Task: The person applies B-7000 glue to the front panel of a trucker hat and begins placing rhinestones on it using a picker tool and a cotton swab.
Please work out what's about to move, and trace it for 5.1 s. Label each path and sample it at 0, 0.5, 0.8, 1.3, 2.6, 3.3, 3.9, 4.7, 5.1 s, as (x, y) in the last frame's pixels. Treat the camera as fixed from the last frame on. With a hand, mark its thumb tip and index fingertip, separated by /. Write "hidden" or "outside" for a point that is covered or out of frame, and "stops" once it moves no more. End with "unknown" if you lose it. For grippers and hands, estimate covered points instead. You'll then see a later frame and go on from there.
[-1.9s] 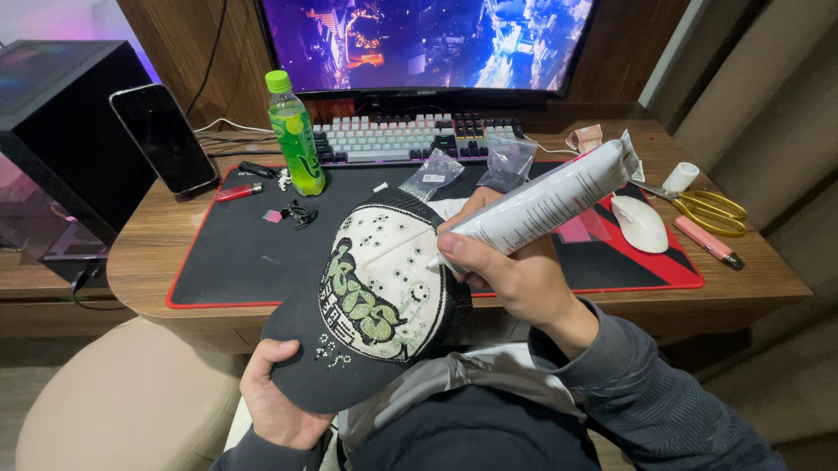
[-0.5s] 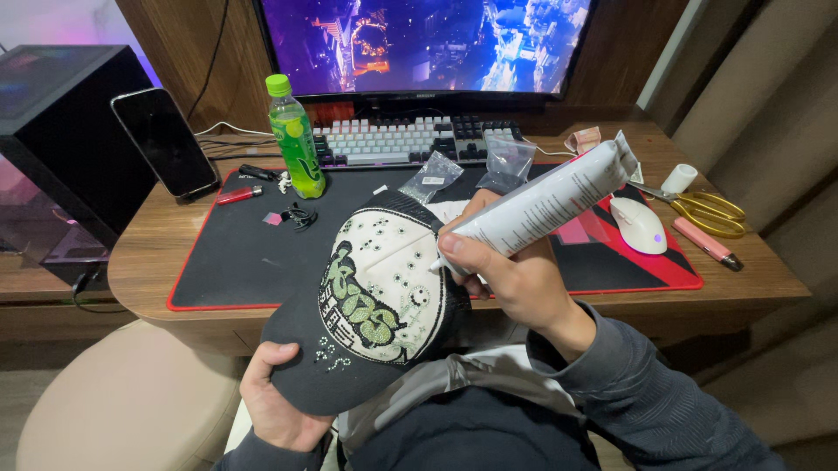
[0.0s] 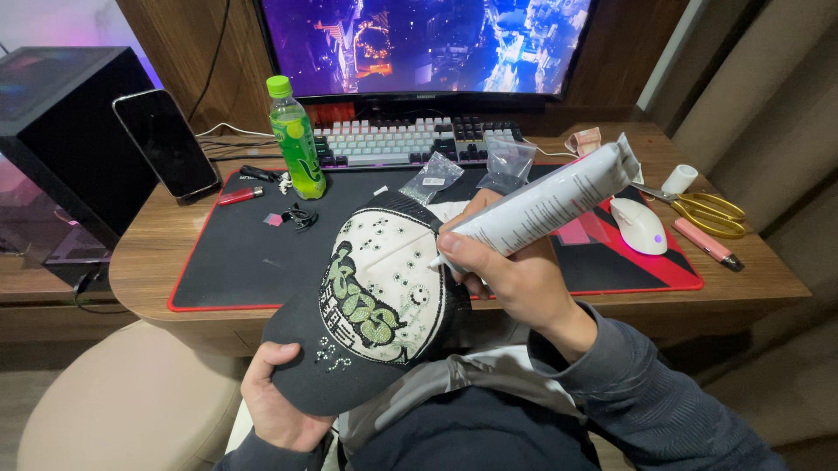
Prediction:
B-7000 glue tube: (543, 204) (564, 188) (613, 145) (567, 168) (553, 213) stops
cotton swab: hidden hidden (500, 243) (500, 243) (497, 240) (435, 253) (426, 258) stops
right hand: (445, 240)/(456, 242) (508, 195)/(480, 211) (541, 138)/(527, 123) (558, 158)/(587, 97) (502, 245)/(508, 247) (447, 246)/(445, 242) (438, 253)/(436, 254) stops

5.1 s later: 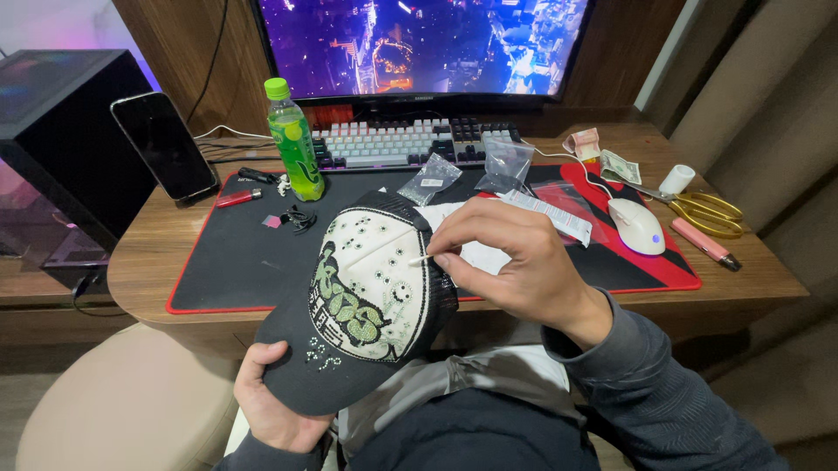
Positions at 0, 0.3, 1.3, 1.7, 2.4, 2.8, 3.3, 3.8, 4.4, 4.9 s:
black and white trucker hat: (361, 298) (362, 299) (363, 299) (362, 299) (363, 302) (365, 309) (346, 310) (335, 299) (310, 288) (321, 289)
cotton swab: (423, 259) (425, 261) (428, 261) (425, 261) (437, 249) (487, 174) (485, 219) hidden hidden (493, 225)
white and pink rhinestone picker pen: (456, 247) (456, 247) (456, 247) (456, 247) (456, 247) (456, 247) (456, 247) (459, 254) (458, 183) (420, 214)
left hand: (282, 343)/(307, 315) (283, 343)/(306, 314) (282, 343)/(306, 315) (282, 343)/(307, 314) (283, 344)/(309, 316) (280, 344)/(311, 316) (262, 344)/(297, 314) (254, 341)/(288, 312) (239, 335)/(264, 306) (245, 335)/(272, 306)
right hand: (436, 253)/(433, 254) (438, 255)/(434, 256) (440, 255)/(436, 257) (437, 255)/(433, 255) (451, 244)/(449, 242) (493, 176)/(493, 172) (493, 216)/(491, 218) (446, 228)/(444, 215) (432, 207)/(429, 203) (404, 249)/(416, 259)

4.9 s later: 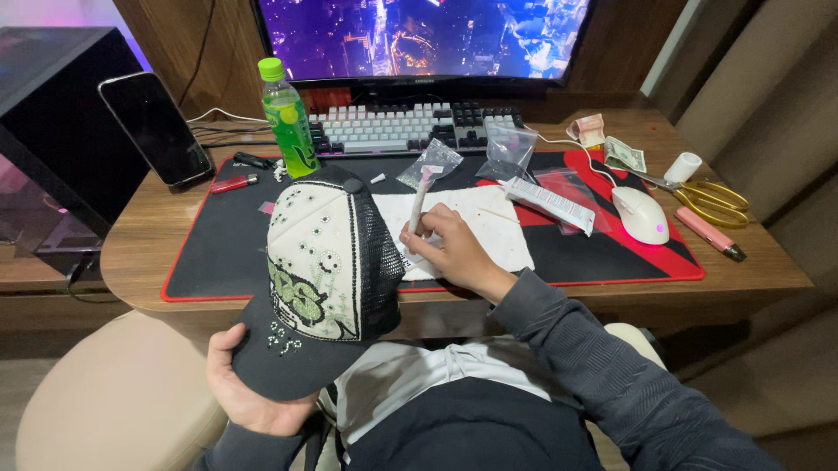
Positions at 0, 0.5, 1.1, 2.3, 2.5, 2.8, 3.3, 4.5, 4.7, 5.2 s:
black and white trucker hat: (319, 279) (322, 280) (327, 287) (356, 288) (356, 289) (356, 288) (356, 288) (324, 281) stops
white and pink rhinestone picker pen: (420, 203) (417, 204) (426, 196) (490, 202) (487, 205) (486, 205) (481, 205) (441, 197) stops
left hand: (243, 325)/(269, 297) (245, 326)/(271, 297) (250, 325)/(276, 297) (273, 335)/(295, 304) (273, 334)/(295, 301) (273, 335)/(296, 302) (273, 335)/(294, 304) (245, 323)/(269, 289) stops
right hand: (405, 238)/(416, 249) (403, 240)/(409, 252) (411, 227)/(410, 233) (429, 244)/(425, 243) (426, 247)/(423, 246) (425, 248)/(421, 247) (421, 248)/(419, 243) (423, 226)/(429, 233) stops

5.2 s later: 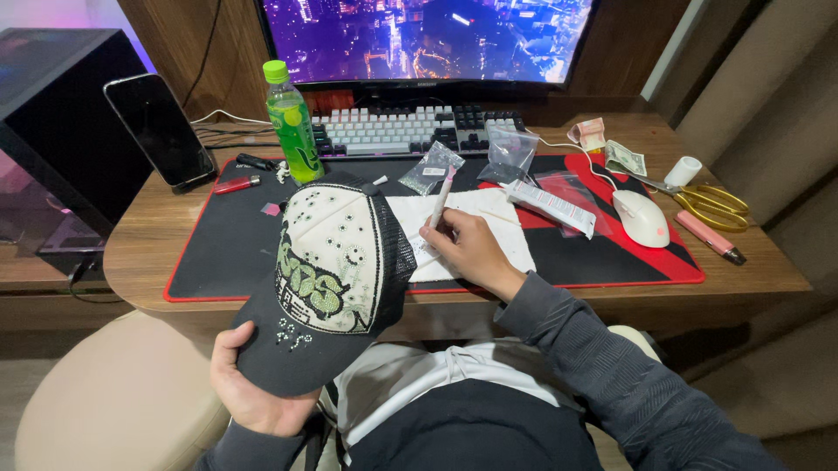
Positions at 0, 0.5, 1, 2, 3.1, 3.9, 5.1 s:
black and white trucker hat: (329, 284) (331, 285) (332, 285) (333, 287) (333, 287) (335, 285) (355, 289)
white and pink rhinestone picker pen: (441, 200) (441, 200) (446, 197) (455, 199) (441, 200) (476, 170) (491, 204)
left hand: (251, 323)/(275, 290) (253, 324)/(274, 293) (253, 323)/(274, 295) (255, 323)/(275, 294) (256, 323)/(278, 295) (261, 322)/(282, 294) (273, 333)/(294, 303)
right hand: (425, 229)/(430, 236) (424, 229)/(428, 236) (427, 224)/(428, 228) (434, 214)/(427, 221) (424, 230)/(434, 236) (445, 195)/(442, 194) (432, 239)/(428, 236)

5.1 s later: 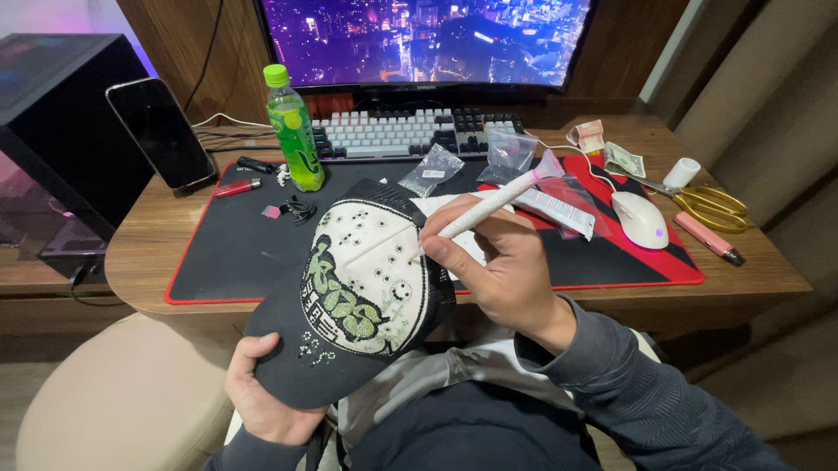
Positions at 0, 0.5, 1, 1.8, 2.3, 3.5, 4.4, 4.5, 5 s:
white and pink rhinestone picker pen: (488, 207) (486, 206) (508, 188) (488, 209) (487, 206) (480, 202) stops
right hand: (430, 241)/(426, 239) (429, 243)/(426, 239) (448, 222)/(439, 225) (428, 243)/(427, 240) stops

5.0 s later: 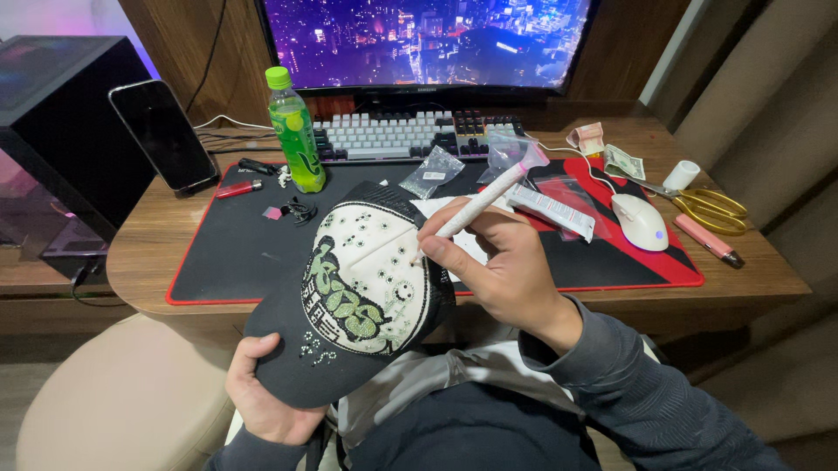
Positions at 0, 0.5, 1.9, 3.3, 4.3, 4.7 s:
black and white trucker hat: (357, 290) (357, 290) (354, 288) (266, 237) (288, 232) (288, 232)
white and pink rhinestone picker pen: (481, 203) (482, 202) (501, 202) (474, 186) (495, 162) (550, 138)
left hand: (274, 336)/(296, 304) (274, 336)/(297, 303) (279, 334)/(297, 300) (268, 284)/(252, 266) (462, 233)/(455, 222) (412, 203)/(424, 188)
right hand: (428, 242)/(426, 240) (428, 243)/(426, 240) (450, 236)/(435, 231) (450, 198)/(442, 202) (454, 185)/(447, 182) (512, 150)/(507, 152)

